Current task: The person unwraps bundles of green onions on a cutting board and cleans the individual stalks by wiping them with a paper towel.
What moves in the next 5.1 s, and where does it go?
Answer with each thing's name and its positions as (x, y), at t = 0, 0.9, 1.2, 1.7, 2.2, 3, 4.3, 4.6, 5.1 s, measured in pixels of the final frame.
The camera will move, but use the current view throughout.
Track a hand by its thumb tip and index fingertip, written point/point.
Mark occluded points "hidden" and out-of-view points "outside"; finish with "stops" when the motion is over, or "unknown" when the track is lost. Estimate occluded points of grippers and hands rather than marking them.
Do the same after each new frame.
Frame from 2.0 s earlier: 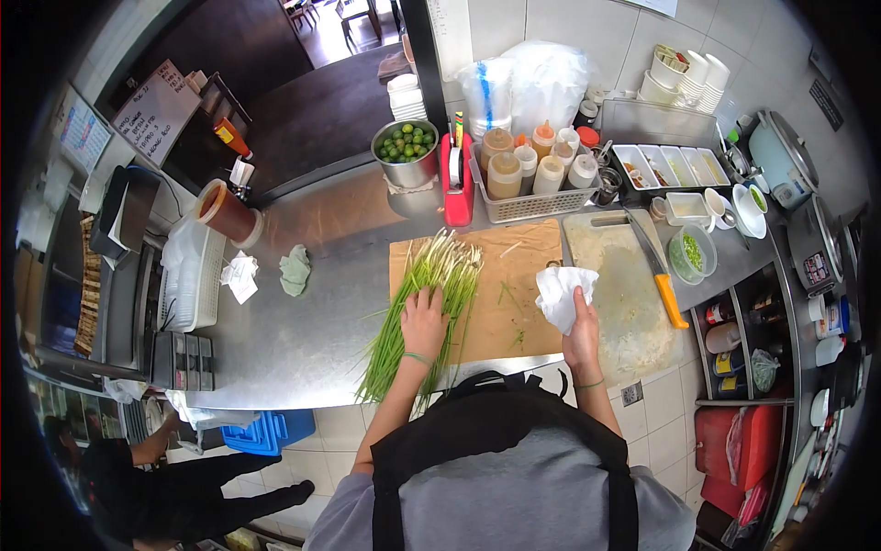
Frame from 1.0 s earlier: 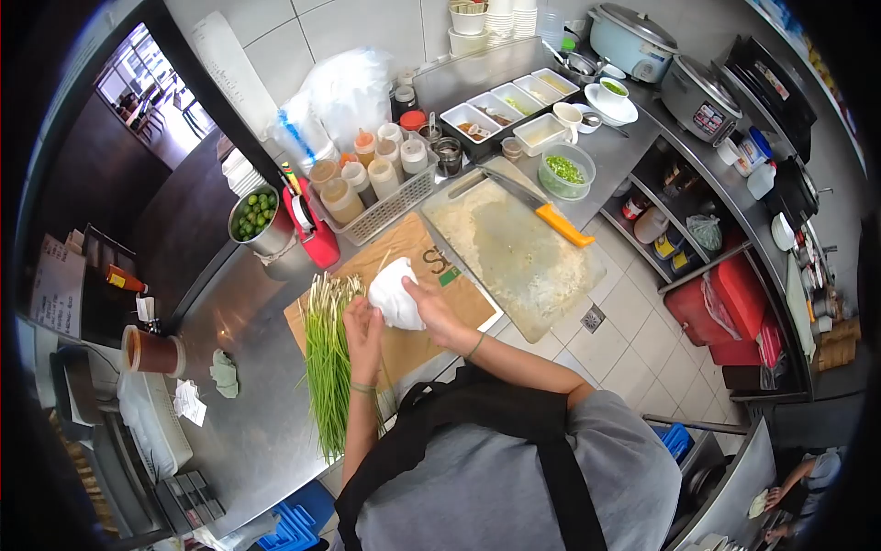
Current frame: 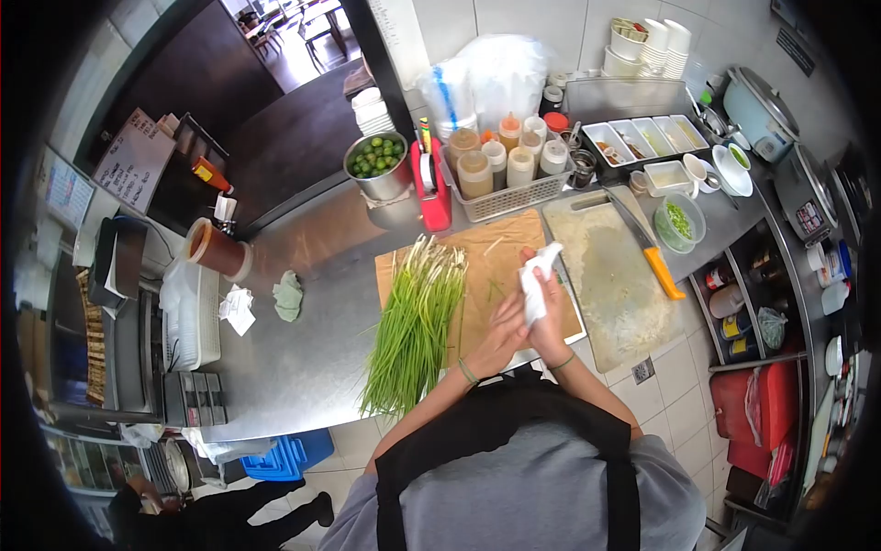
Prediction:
white paper towel: (535, 282) (538, 285) (530, 287) (451, 293) (453, 294) (493, 264) (483, 298) (483, 303) (492, 297)
green onion stalk: hidden (388, 284) (376, 289) (429, 303) (435, 307) (442, 313) (455, 305) stops
left hand: (526, 327)/(534, 301) (393, 290)/(387, 290) (378, 295)/(374, 294) (430, 300)/(429, 297) (436, 306)/(437, 302) (435, 319)/(435, 314) (458, 304)/(460, 305) stops
right hand: (539, 271)/(533, 252) (544, 267)/(535, 257) (535, 271)/(526, 260) (450, 298)/(447, 283) (462, 296)/(458, 286) (505, 265)/(500, 256) (477, 287)/(472, 287) (475, 290)/(472, 292) (485, 281)/(481, 282)

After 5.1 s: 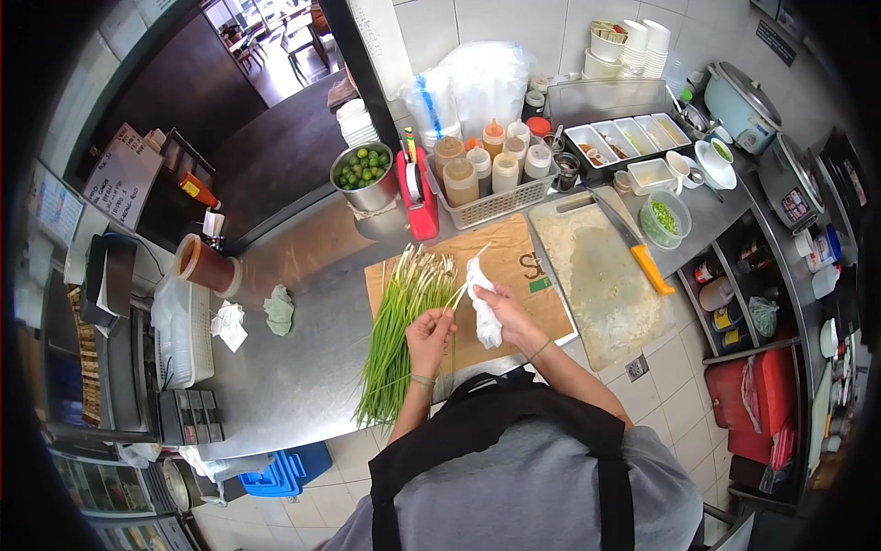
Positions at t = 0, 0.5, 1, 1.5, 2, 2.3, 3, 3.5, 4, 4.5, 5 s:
white paper towel: (483, 302) (489, 292) (491, 294) (494, 294) (496, 296) (495, 299) (503, 278) (511, 289) (494, 309) (493, 318) (483, 322)
green onion stalk: (449, 311) (455, 312) (451, 310) (456, 314) (462, 316) (452, 314) (426, 304) (437, 298) (475, 299) (478, 300) (456, 280)
left hand: (449, 312)/(450, 313) (452, 314)/(453, 315) (447, 311)/(448, 314) (454, 315)/(454, 316) (461, 323)/(459, 318) (453, 319)/(450, 315) (424, 309)/(426, 304) (434, 304)/(437, 298) (473, 302)/(476, 300) (463, 301)/(464, 301) (452, 274)/(455, 272)
right hand: (475, 286)/(472, 288) (480, 275)/(478, 278) (484, 279)/(482, 282) (483, 278)/(484, 280) (487, 280)/(484, 279) (485, 283)/(486, 284) (508, 283)/(508, 273) (513, 264)/(515, 265) (490, 286)/(485, 286) (481, 295)/(476, 293) (469, 307)/(473, 313)

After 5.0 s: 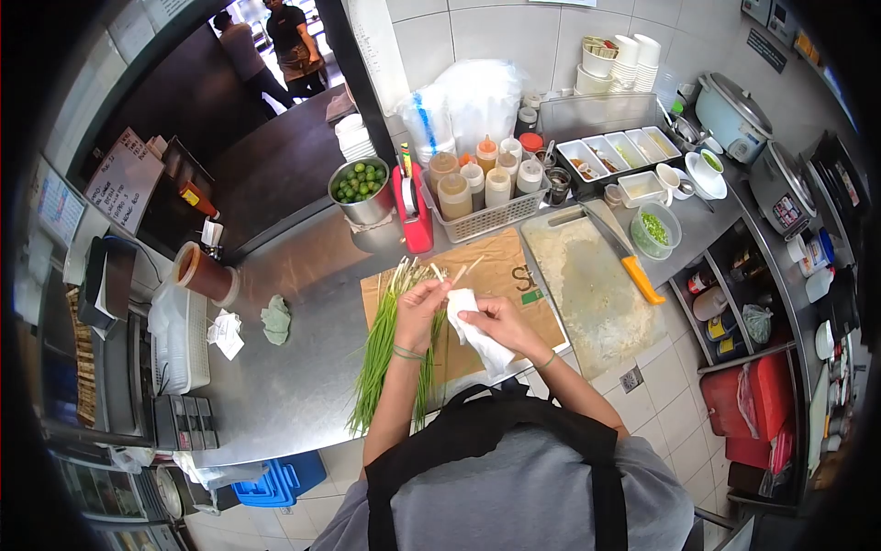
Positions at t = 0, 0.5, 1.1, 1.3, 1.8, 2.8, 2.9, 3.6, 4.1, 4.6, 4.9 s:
white paper towel: (475, 331) (505, 338) (466, 294) (477, 306) (481, 290) (500, 325) (503, 323) (510, 340) (517, 329) (524, 314) (501, 319)
green onion stalk: (449, 291) (398, 271) (437, 263) (424, 262) (420, 263) (361, 270) (362, 272) (580, 233) (583, 272) stops
left hand: (445, 285)/(449, 282) (383, 253)/(386, 247) (433, 247)/(434, 236) (403, 237)/(404, 230) (408, 244)/(409, 242) (315, 243)/(322, 230) (316, 246)/(322, 233) (558, 192)/(563, 189) (559, 244)/(552, 227) (385, 301)/(383, 302) (378, 298)/(375, 299)
right hand: (462, 316)/(465, 322) (491, 320)/(494, 322) (439, 275)/(439, 275) (452, 290)/(450, 292) (447, 266)/(448, 259) (473, 309)/(467, 310) (480, 305)/(474, 308) (486, 294)/(492, 290) (510, 285)/(510, 289) (508, 285)/(509, 281) (486, 293)/(483, 287)

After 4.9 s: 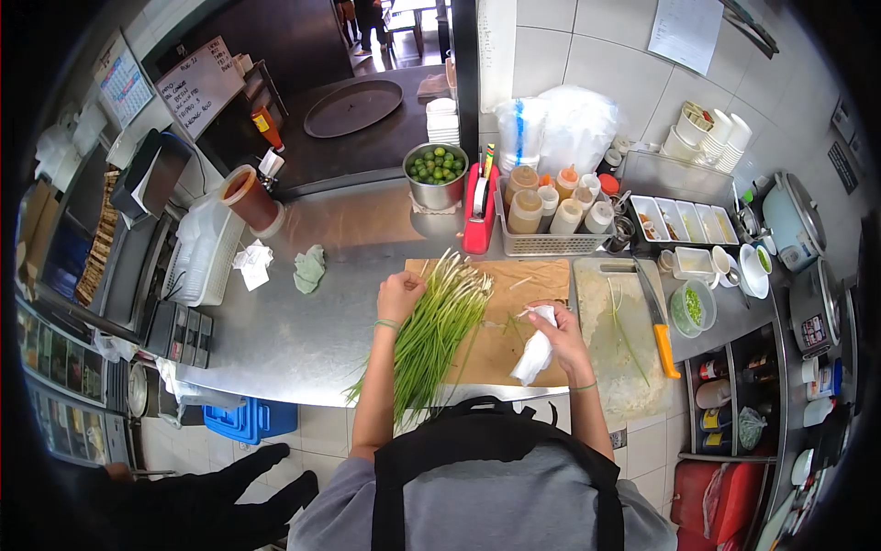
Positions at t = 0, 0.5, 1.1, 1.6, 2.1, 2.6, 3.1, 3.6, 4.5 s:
white paper towel: (535, 344) (502, 321) (494, 302) (513, 341) (541, 309) (554, 276) (548, 329) (543, 349) (623, 327)
green onion stalk: (418, 281) (439, 262) (412, 241) (384, 258) (521, 279) (524, 248) (479, 243) (458, 258) (611, 307)
left hand: (422, 284)/(419, 283) (434, 265)/(432, 266) (411, 242)/(407, 236) (384, 259)/(381, 254) (446, 304)/(446, 303) (525, 254)/(532, 251) (466, 220)/(477, 220) (453, 246)/(462, 245) (487, 348)/(479, 344)
right hand: (530, 315)/(528, 309) (490, 288)/(484, 279) (467, 271)/(461, 272) (489, 318)/(483, 316) (529, 281)/(519, 279) (532, 242)/(521, 238) (523, 303)/(517, 301) (546, 317)/(540, 317) (619, 295)/(631, 296)

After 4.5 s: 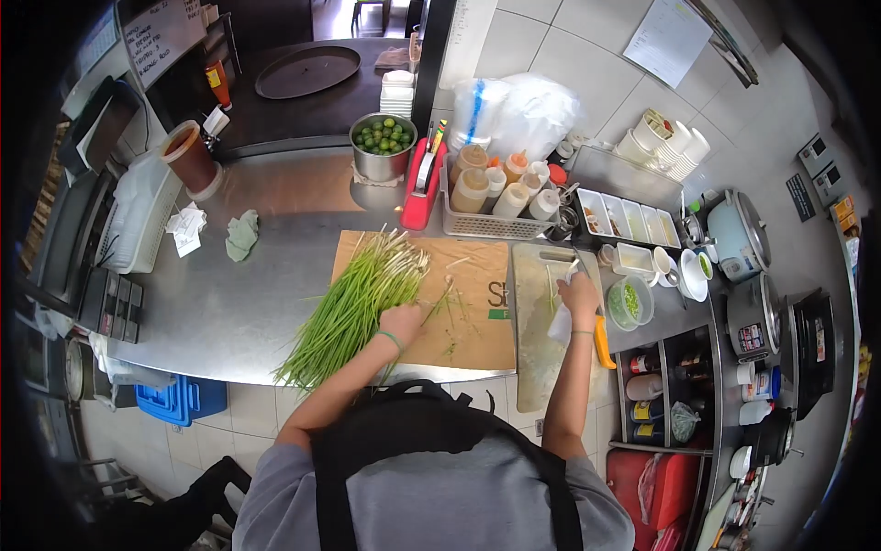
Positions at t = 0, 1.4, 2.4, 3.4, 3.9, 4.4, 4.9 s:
white paper towel: (562, 314) (468, 328) (471, 342) (458, 344) (459, 344) (458, 327) (478, 320)
green onion stalk: (552, 293) (558, 322) stops
green onion stalk: (424, 318) (427, 286) (444, 303) (419, 314) (421, 314) (442, 288) (445, 289)
left hand: (421, 327)/(413, 322) (426, 279)/(423, 280) (442, 297)/(440, 295) (413, 331)/(408, 327) (415, 301)/(416, 296) (435, 294)/(430, 289) (440, 295)/(441, 287)
right hand: (560, 282)/(572, 285) (444, 289)/(440, 291) (454, 307)/(456, 307) (438, 312)/(439, 313) (442, 315)/(442, 314) (445, 293)/(451, 291) (466, 284)/(467, 283)

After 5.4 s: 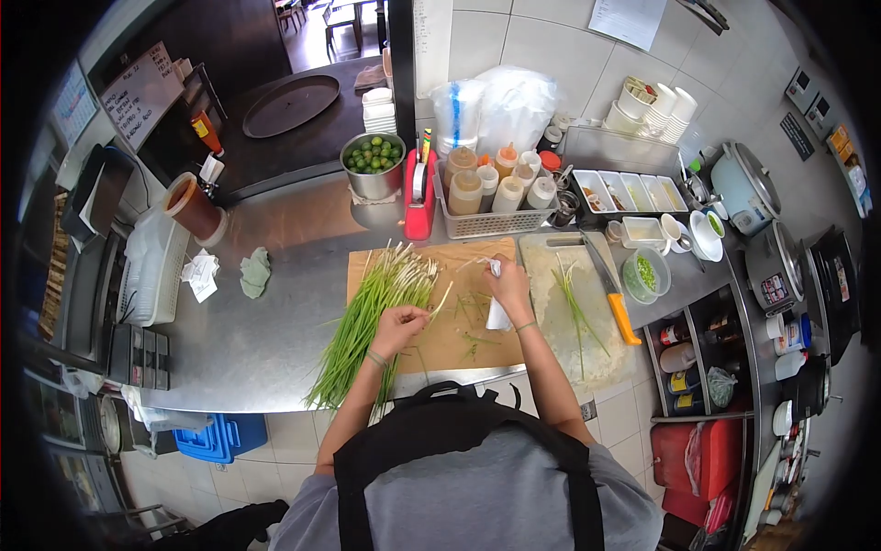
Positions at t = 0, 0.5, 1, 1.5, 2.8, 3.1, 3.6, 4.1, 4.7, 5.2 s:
white paper towel: (497, 302) (475, 320) (491, 313) (478, 317) (477, 338) (462, 320) (469, 300) (465, 307) (467, 315) (467, 305)
green onion stalk: (434, 313) (438, 307) (444, 318) (437, 317) (459, 295) (438, 279) (460, 303) (461, 304) (460, 303) (462, 282)
left hand: (426, 320)/(429, 318) (432, 310)/(436, 311) (437, 321)/(440, 322) (431, 322)/(433, 324) (453, 296)/(461, 296) (432, 282)/(439, 281) (453, 307)/(456, 311) (457, 309)/(458, 313) (453, 309)/(454, 311) (461, 268)/(458, 261)
right hand: (486, 268)/(493, 267) (463, 282)/(462, 288) (465, 295)/(465, 287) (462, 301)/(466, 294) (445, 317)/(461, 281) (456, 314)/(460, 297) (477, 289)/(477, 286) (468, 296)/(472, 292) (474, 294)/(477, 290) (461, 284)/(462, 273)

